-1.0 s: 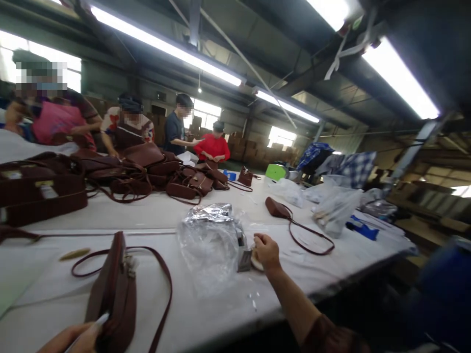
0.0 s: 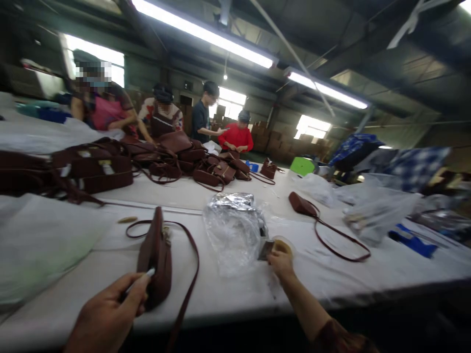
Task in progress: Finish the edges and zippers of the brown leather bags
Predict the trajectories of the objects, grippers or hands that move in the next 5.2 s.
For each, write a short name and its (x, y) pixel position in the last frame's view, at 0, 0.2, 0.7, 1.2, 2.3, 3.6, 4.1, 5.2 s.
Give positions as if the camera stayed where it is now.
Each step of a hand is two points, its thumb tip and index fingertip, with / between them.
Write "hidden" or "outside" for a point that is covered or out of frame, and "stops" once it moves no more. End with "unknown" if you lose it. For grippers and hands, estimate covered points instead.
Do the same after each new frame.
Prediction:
brown leather bag with strap: hidden (148, 258) (135, 260) (133, 260) (142, 261) (137, 266) stops
small white protective wrap: hidden (144, 276) (123, 291) hidden (132, 295) (111, 320) (111, 321) (115, 301)

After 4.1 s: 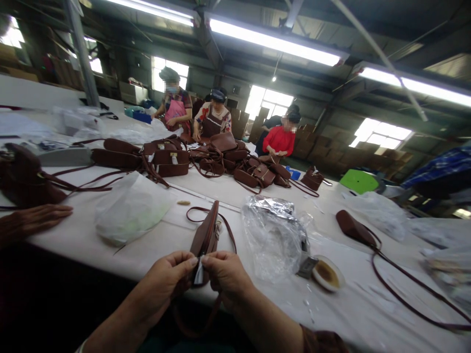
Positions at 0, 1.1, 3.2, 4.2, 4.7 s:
small white protective wrap: (199, 272) (201, 259) (188, 253) stops
left hand: (201, 258)/(197, 265) (204, 263)/(202, 264) (234, 318)/(244, 306) (197, 266)/(190, 264) (198, 267)/(201, 266)
right hand: (203, 261)/(204, 265) (207, 256)/(207, 268) (225, 243)/(223, 234) (219, 243)/(215, 248) (206, 267)/(205, 269)

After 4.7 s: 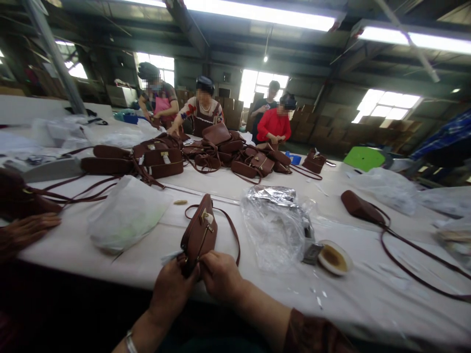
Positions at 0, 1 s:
left hand: (194, 267)/(198, 265) (202, 254)/(194, 263)
right hand: (202, 267)/(201, 269) (222, 234)/(222, 228)

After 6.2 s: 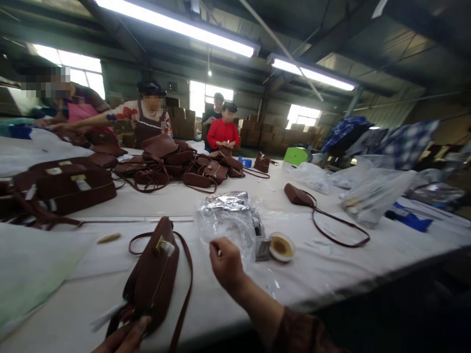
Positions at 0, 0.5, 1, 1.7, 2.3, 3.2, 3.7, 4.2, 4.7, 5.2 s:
brown leather bag with strap: hidden (151, 270) (156, 272) (160, 272) (162, 268) (162, 272) (163, 270) (164, 270) (158, 302) (156, 298)
small white protective wrap: hidden hidden (193, 278) (144, 343) (140, 332) (144, 341) (144, 342) (141, 344) (141, 346) hidden
right hand: (214, 248)/(209, 251) (222, 230)/(224, 232) (198, 278)/(200, 278) (152, 335)/(147, 340) (145, 328)/(142, 332) (147, 324)/(147, 329) (152, 319)/(147, 326) (146, 322)/(142, 331) (147, 324)/(139, 331) (148, 318)/(141, 327)

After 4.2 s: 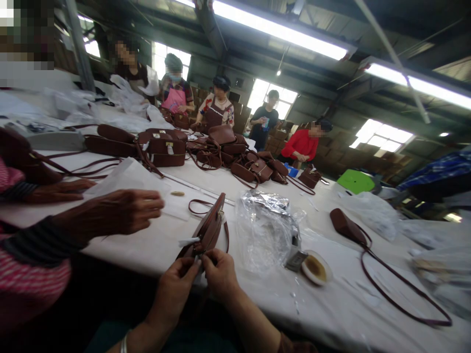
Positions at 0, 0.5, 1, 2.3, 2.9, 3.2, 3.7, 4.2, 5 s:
brown leather bag with strap: (210, 231) (201, 252) (201, 248) (197, 247) (197, 252) (197, 251) (203, 233) (202, 229) (203, 228)

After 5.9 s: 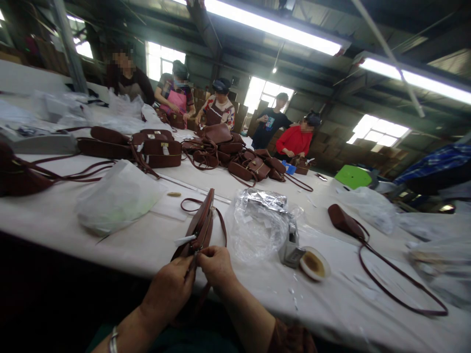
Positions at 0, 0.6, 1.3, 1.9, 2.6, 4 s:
left hand: (194, 264)/(199, 260) (188, 263)/(191, 263) (191, 262)/(192, 263) (191, 269)/(197, 265) (187, 274)/(196, 263) (191, 263)/(192, 265)

